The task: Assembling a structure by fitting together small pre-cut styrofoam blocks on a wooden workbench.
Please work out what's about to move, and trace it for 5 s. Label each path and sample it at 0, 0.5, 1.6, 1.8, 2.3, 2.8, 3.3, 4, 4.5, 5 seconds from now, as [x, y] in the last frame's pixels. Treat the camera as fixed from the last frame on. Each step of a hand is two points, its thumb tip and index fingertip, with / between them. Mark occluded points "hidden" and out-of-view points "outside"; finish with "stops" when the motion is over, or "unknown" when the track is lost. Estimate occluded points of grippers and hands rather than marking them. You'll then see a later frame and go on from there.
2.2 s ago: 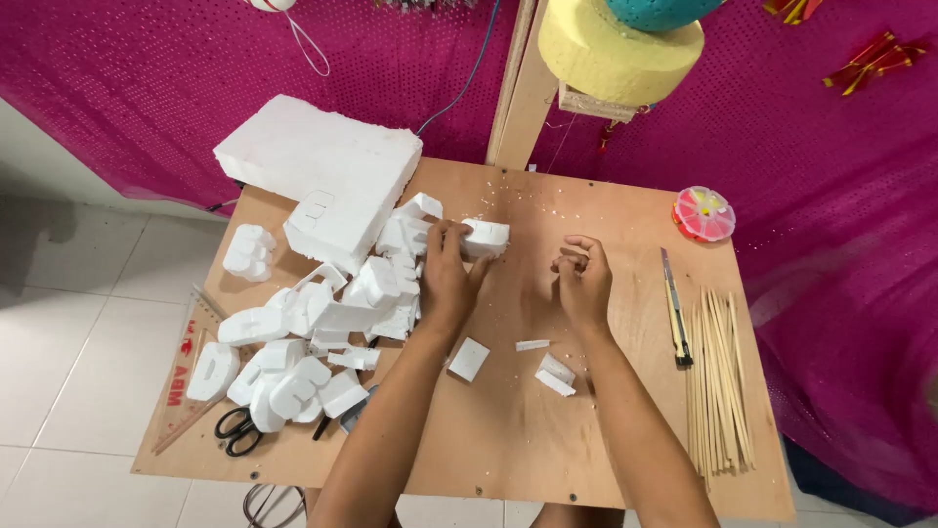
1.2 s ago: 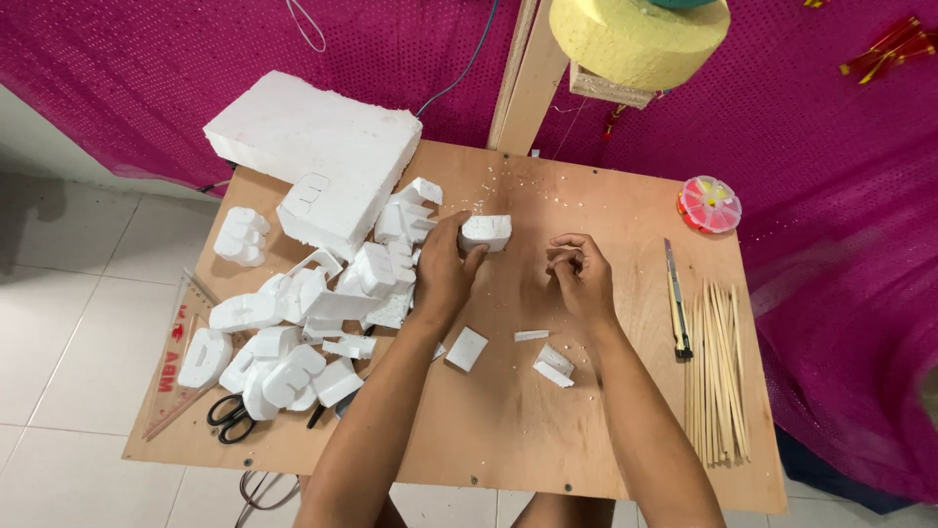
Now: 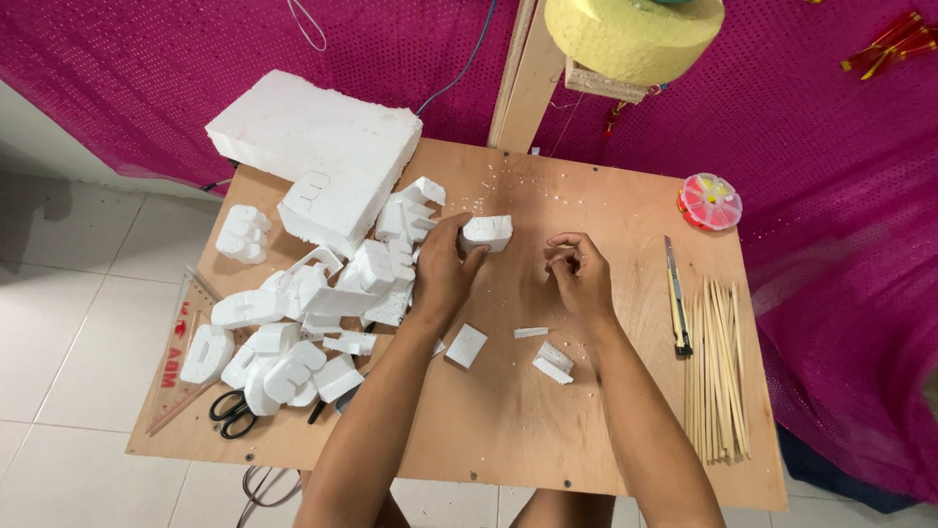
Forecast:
right hand: [556, 261]/[551, 245] [557, 259]/[551, 243] [557, 261]/[550, 244] [555, 261]/[549, 245] [556, 262]/[549, 245] [556, 262]/[549, 245] [557, 263]/[549, 245] [557, 264]/[549, 244] [549, 271]/[540, 249] [546, 283]/[544, 237]

